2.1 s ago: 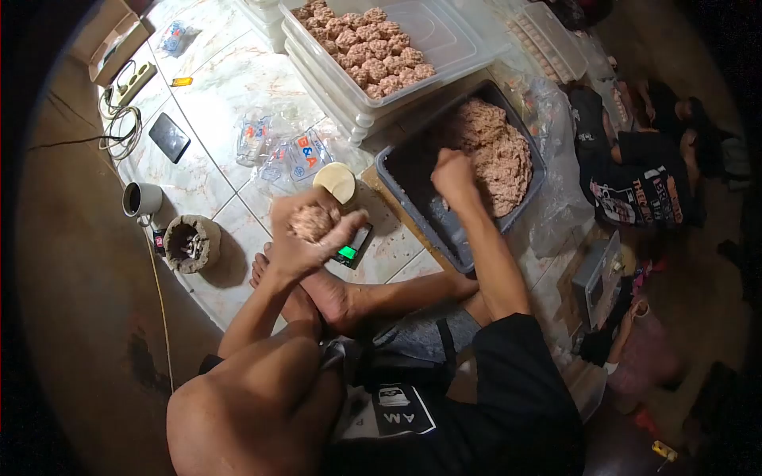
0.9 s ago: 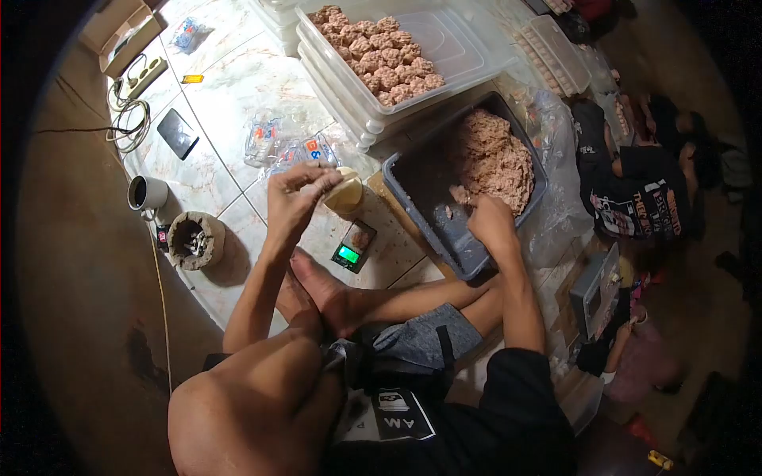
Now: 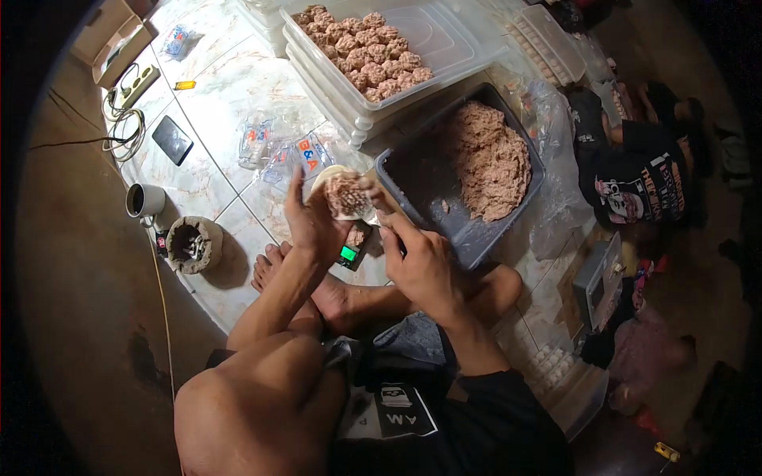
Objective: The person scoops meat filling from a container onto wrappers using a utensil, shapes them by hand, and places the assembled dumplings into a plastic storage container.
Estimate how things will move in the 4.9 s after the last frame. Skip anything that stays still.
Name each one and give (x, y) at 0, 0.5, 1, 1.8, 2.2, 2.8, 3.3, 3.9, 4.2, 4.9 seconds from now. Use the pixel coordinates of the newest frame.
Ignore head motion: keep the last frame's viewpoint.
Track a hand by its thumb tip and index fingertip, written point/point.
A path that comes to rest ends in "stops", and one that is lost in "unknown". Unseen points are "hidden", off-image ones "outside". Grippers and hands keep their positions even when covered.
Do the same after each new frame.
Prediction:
blue-handled metal fork: (385, 221) (375, 226) (406, 204) (410, 223) (412, 231) (425, 233) (392, 263) (399, 226) (395, 229) (386, 233)
meat dumpling in round wrapper: (346, 196) (352, 201) (379, 228) (348, 213) (352, 210) (337, 218) (348, 216) (353, 209) (349, 211) (357, 206)
left hand: (294, 164)/(356, 168) (302, 168)/(365, 177) (332, 175)/(380, 184) (384, 231)/(371, 206) (393, 247)/(366, 206) (382, 226)/(351, 200) (390, 235)/(365, 208) (365, 217)/(358, 200) (364, 194)/(343, 193) (366, 217)/(355, 207)
right hand: (390, 233)/(390, 223) (387, 234)/(391, 230) (389, 215)/(401, 213) (419, 232)/(411, 219) (424, 247)/(415, 229) (421, 245)/(420, 240) (394, 263)/(396, 264) (399, 247)/(403, 245) (395, 250)/(398, 251) (397, 241)/(402, 242)

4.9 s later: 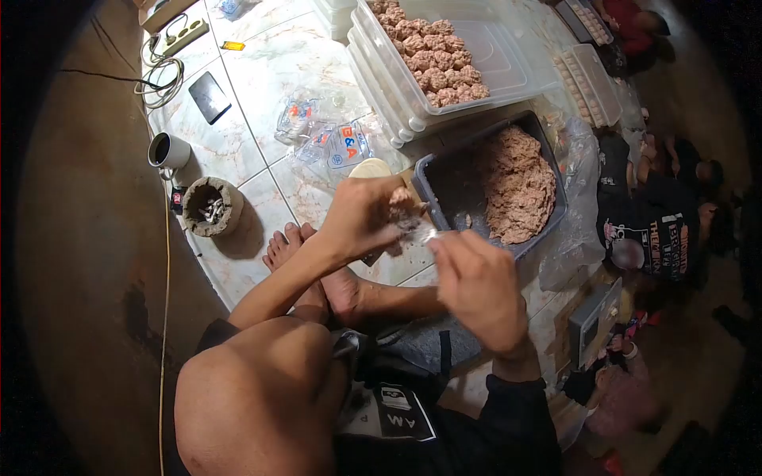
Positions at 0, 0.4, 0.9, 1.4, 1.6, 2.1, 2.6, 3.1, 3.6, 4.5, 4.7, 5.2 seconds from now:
blue-handled metal fork: (425, 236) (445, 226) (466, 207) (463, 226) (463, 226) (463, 226) (463, 226) (463, 226) (463, 226) (463, 226) (463, 226) (472, 220)
meat dumpling in round wrapper: (402, 203) (396, 211) (366, 224) (364, 242) (367, 216) (337, 210) (347, 200) (401, 226) (374, 230) (393, 245) (399, 249) (384, 235)
left hand: (409, 217)/(401, 205) (395, 217)/(399, 200) (411, 227)/(374, 221) (401, 232)/(374, 234) (392, 227)/(374, 204) (376, 209)/(354, 197) (383, 201)/(355, 192) (348, 183)/(353, 155) (323, 180)/(343, 188) (380, 223)/(375, 182) (403, 264)/(419, 210) (411, 251)/(396, 230)
right hand: (441, 246)/(443, 247) (460, 238)/(460, 247) (472, 210)/(477, 214) (366, 246)/(370, 230) (391, 233)/(389, 223) (403, 3)/(426, 9) (388, 4)/outside (403, 230)/(400, 211) (385, 263)/(389, 236) (386, 243)/(381, 229) (418, 237)/(425, 214) (472, 205)/(478, 206)

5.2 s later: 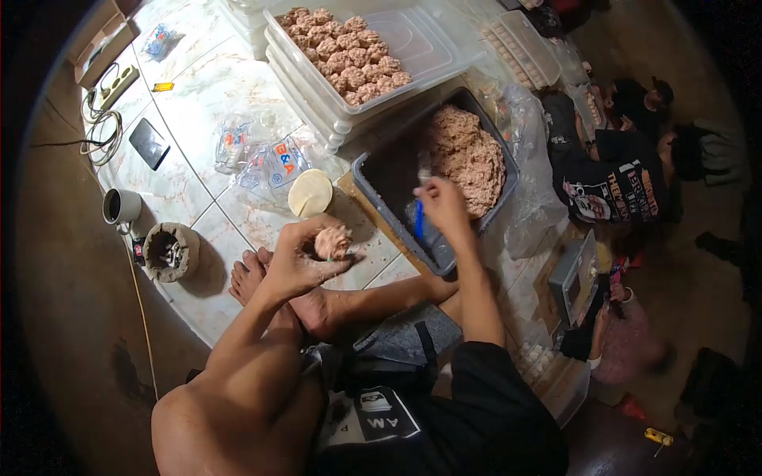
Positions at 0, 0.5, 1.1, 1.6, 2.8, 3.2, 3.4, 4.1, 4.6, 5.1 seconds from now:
blue-handled metal fork: (420, 208) (429, 214) (380, 241) (368, 254) hidden hidden hidden hidden hidden hidden
meat dumpling in round wrapper: (332, 243) (323, 251) (340, 242) (331, 236) (318, 212) (413, 76) (346, 20) hidden hidden hidden
meat dumpling in round wrapper: hidden hidden hidden hidden hidden hidden hidden hidden (312, 187) (328, 183)
left hand: (357, 254)/(338, 237) (363, 267)/(343, 252) (343, 250)/(335, 236) (352, 249)/(339, 234) (347, 234)/(326, 203) (277, 230)/(270, 182) (302, 236)/(288, 232) (305, 217)/(292, 219) (318, 205)/(310, 196) (311, 167)/(328, 165)
right hand: (417, 193)/(424, 193) (436, 216)/(438, 218) (398, 247)/(402, 247) (384, 260)/(391, 261) (383, 212)/(384, 154) (383, 92)/(380, 55) (331, 20)/(331, 10) outside/(324, 0) (409, 217)/(421, 209) (474, 165)/(472, 165)

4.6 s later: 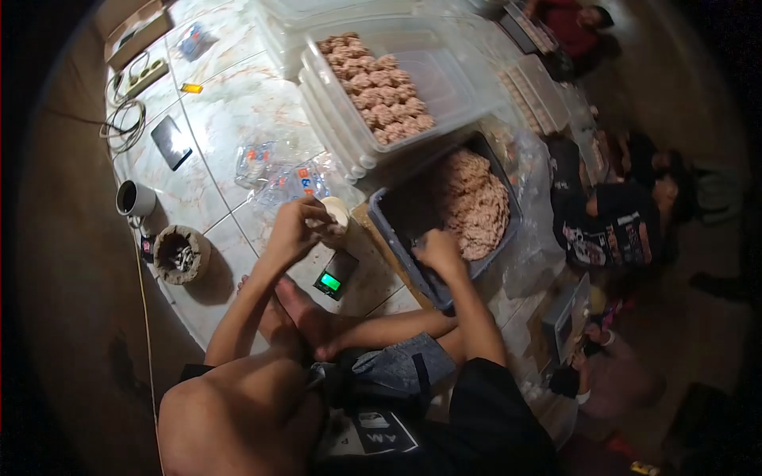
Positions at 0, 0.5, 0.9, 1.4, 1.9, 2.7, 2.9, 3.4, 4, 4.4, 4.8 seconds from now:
blue-handled metal fork: hidden hidden hidden hidden (386, 265) (373, 258) (375, 258) (380, 255) (453, 264) (372, 251) (370, 260)
meat dumpling in round wrapper: (332, 215) (352, 215) (352, 224) (348, 225) (368, 238) (334, 218) (338, 219) (335, 219) (338, 230) (328, 227) (337, 238)
left hand: (337, 233)/(329, 223) (339, 198)/(353, 197) (351, 207)/(367, 204) (342, 211)/(357, 206) (388, 232)/(392, 235) (302, 199)/(346, 192) (315, 202)/(348, 197) (347, 213)/(351, 202) (313, 213)/(344, 205) (293, 198)/(353, 207) (295, 198)/(356, 213)
right hand: (416, 252)/(428, 245) (484, 209)/(481, 208) (430, 230)/(429, 232) (438, 231)/(436, 230) (397, 271)/(394, 277) (380, 265)/(381, 260) (380, 266)/(379, 260) (388, 265)/(390, 262) (449, 268)/(451, 269) (379, 264)/(379, 256) (375, 263)/(375, 259)

